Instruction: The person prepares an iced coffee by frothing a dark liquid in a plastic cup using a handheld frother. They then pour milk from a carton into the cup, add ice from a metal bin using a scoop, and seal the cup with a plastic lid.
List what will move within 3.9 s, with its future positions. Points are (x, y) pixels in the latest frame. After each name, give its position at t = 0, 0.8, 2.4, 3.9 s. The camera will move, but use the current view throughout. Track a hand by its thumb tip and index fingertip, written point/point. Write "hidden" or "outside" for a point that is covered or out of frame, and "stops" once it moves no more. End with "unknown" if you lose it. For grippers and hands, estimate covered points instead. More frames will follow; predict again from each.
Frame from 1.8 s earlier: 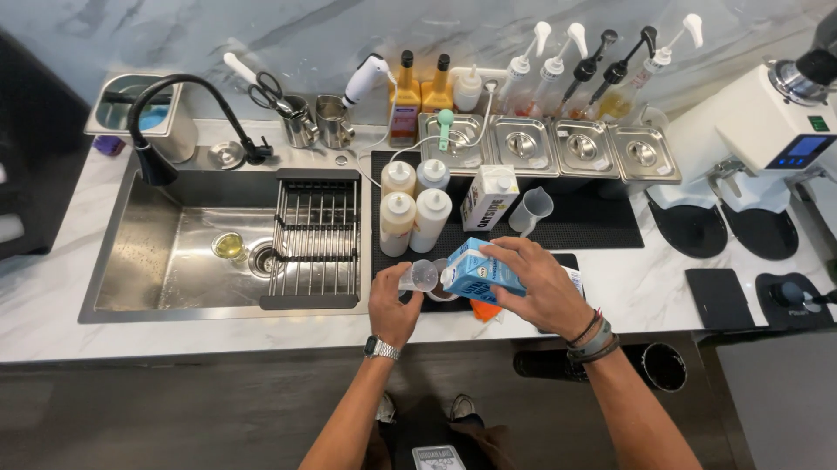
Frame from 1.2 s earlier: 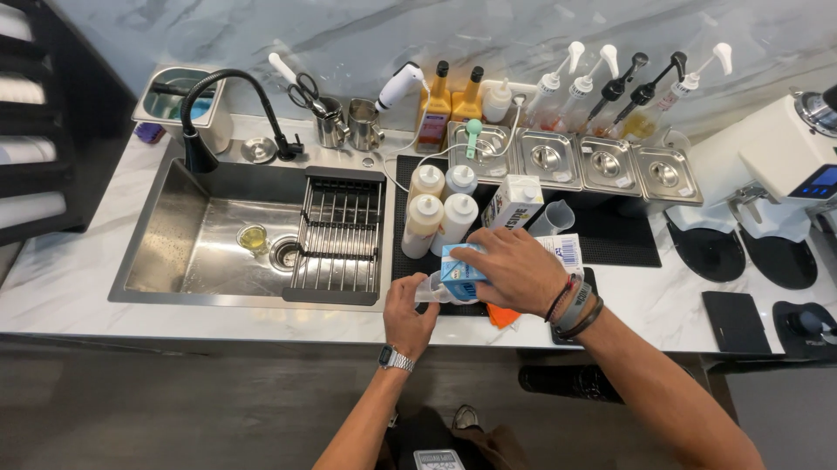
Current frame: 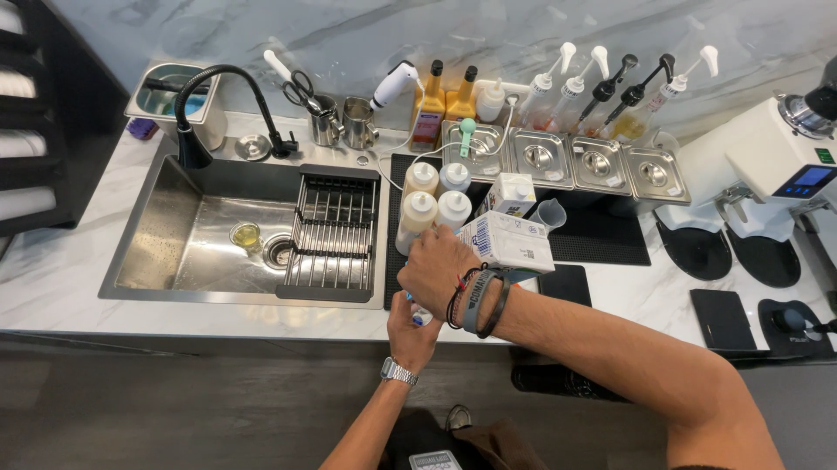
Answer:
blue milk carton: (494, 248) (494, 254) (498, 373) outside
clear measuring jigger: (420, 313) (425, 307) (407, 275) (407, 275)
blue carton cap: hidden hidden (419, 323) outside
left hand: (446, 309)/(426, 293) (439, 311)/(424, 292) (424, 321)/(420, 307) outside
right hand: (425, 280)/(429, 278) (443, 284)/(441, 269) (511, 372)/(513, 324) outside

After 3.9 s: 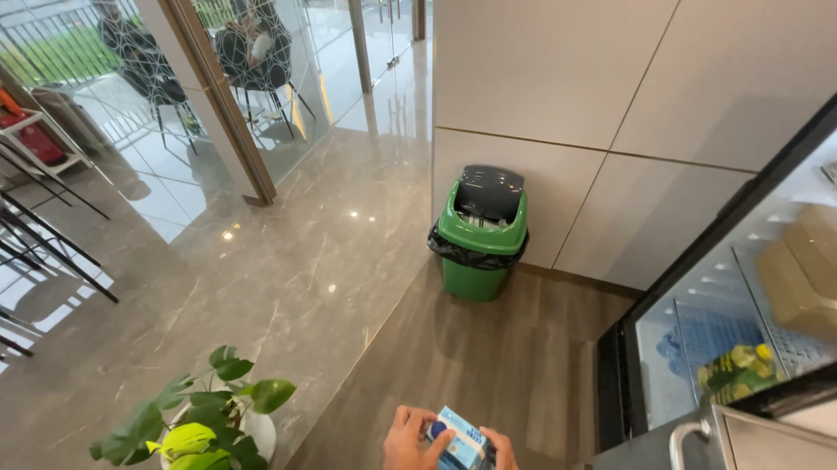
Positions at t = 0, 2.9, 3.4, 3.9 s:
left hand: (452, 432)/(435, 420) outside outside unknown

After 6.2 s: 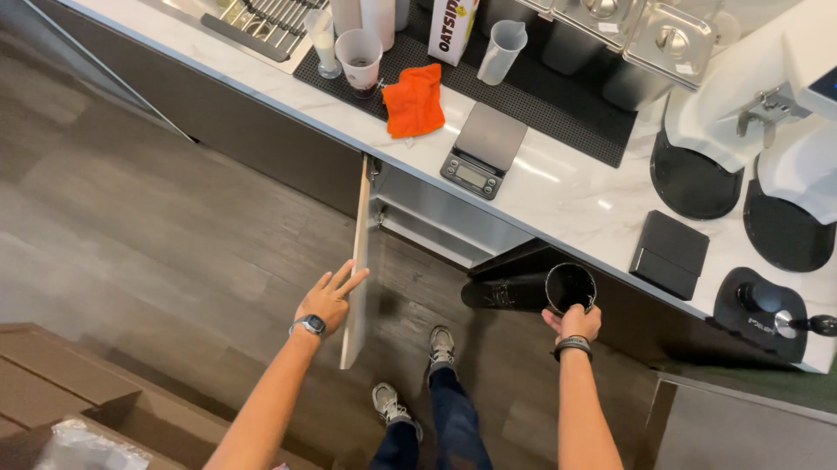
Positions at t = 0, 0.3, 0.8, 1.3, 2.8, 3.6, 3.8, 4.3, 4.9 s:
blue milk carton: hidden hidden hidden hidden (485, 213) (406, 107) (406, 117) (401, 97) (388, 87)
blue carton cap: hidden hidden hidden hidden (522, 202) (389, 82) (392, 90) hidden hidden
tall black knock tube: (530, 291) (511, 288) (525, 235) stops
dark cabinet door with pale edge: (357, 261) (329, 259) (316, 242) (308, 237) (402, 241) (461, 127) stops
dark cabinet door: (507, 257) (507, 257) (473, 244) (352, 206) hidden hidden hidden hidden hidden
left hand: (334, 309)/(340, 301) (283, 311)/(293, 303) (322, 253)/(312, 246) (300, 226)/(296, 225) (458, 323)/(446, 309) (397, 112)/(413, 94) (395, 113)/(417, 103) (406, 99)/(389, 86) (382, 93)/(383, 91)
right hand: (578, 310)/(587, 302) (577, 300)/(590, 301) (445, 269)/(448, 277) (431, 156)/(442, 152) (496, 222)/(527, 182) (397, 127)/(406, 83) (393, 126)/(407, 79) (392, 106)/(409, 73) (380, 97)/(400, 64)

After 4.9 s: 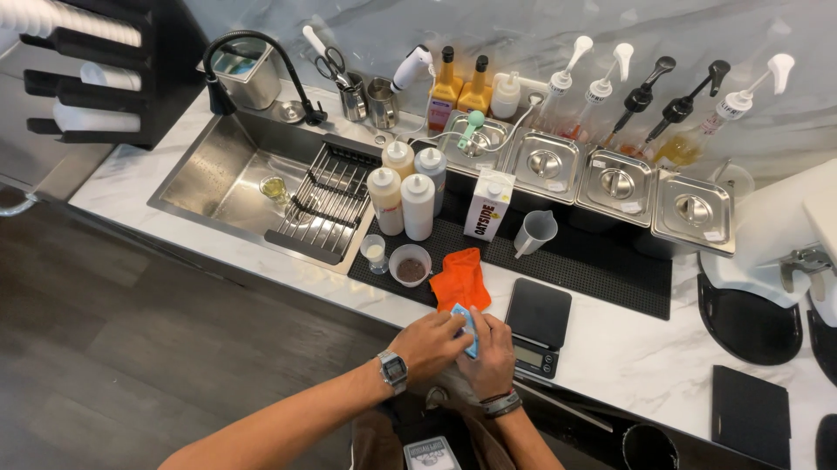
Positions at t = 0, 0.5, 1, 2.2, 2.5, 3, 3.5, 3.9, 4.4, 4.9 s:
blue milk carton: (466, 330) (463, 330) (466, 332) (476, 330) (463, 321) (464, 329) (467, 329) (468, 330) (466, 325) (473, 270)
clear measuring jigger: (374, 253) (374, 253) (374, 253) (375, 267) (395, 303) (419, 319) (420, 317) (420, 316) (418, 313) (397, 296)
blue carton cap: hidden (451, 324) (451, 317) (407, 315) stops
left hand: (461, 338)/(463, 338) (456, 339)/(464, 318) (459, 322)/(450, 312) (383, 275)/(370, 257) (401, 311)/(385, 291) (423, 328)/(409, 306) (425, 322)/(412, 306) (425, 323)/(410, 306) (424, 325)/(408, 304) (406, 306)/(385, 284)
right hand: (458, 335)/(474, 310) (457, 335)/(474, 309) (450, 339)/(475, 311) (463, 340)/(474, 322) (450, 332)/(458, 311) (447, 337)/(446, 312) (446, 336)/(443, 312) (444, 334)/(442, 313) (447, 330)/(446, 306) (460, 262)/(471, 246)

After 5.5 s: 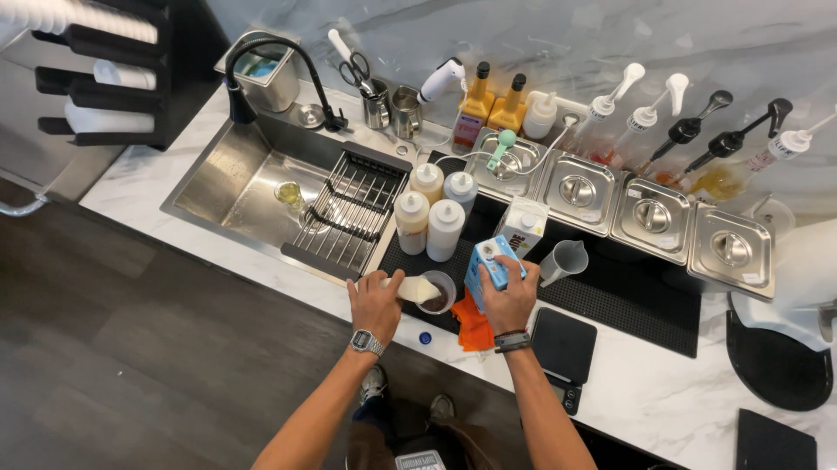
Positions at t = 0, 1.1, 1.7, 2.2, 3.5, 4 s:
blue milk carton: (493, 270) (481, 223) (486, 209) stops
clear measuring jigger: (413, 290) (417, 279) (414, 277) (410, 258) stops
plastic cup with dark liquid: (435, 294) (435, 294) (435, 294) (435, 294) (216, 322) (274, 301)
blue carton cap: (425, 338) (425, 338) (425, 338) (425, 338) hidden (437, 320)
left hand: (392, 296)/(400, 275) (402, 271)/(418, 267) (404, 283)/(414, 265) (418, 276)/(408, 249) (235, 333)/(207, 297) (285, 321)/(281, 278)
right hand: (484, 266)/(500, 260) (469, 217)/(505, 216) (468, 206)/(498, 208) (454, 331)/(456, 328) (422, 332)/(428, 325) (431, 319)/(441, 316)

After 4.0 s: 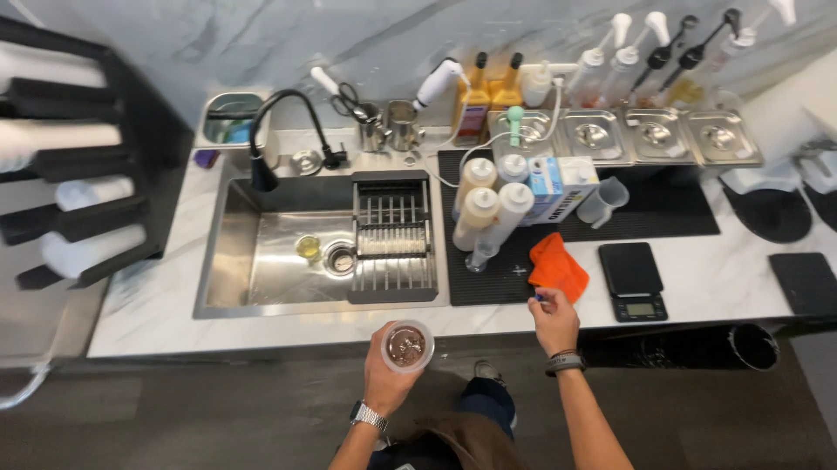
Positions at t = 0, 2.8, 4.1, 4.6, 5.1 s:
plastic cup with dark liquid: (407, 347) outside outside outside outside
steel ice bin sliding lid: (39, 320) (39, 320) (12, 295) (39, 269) outside
left hand: (429, 360)/(401, 324) outside outside unknown

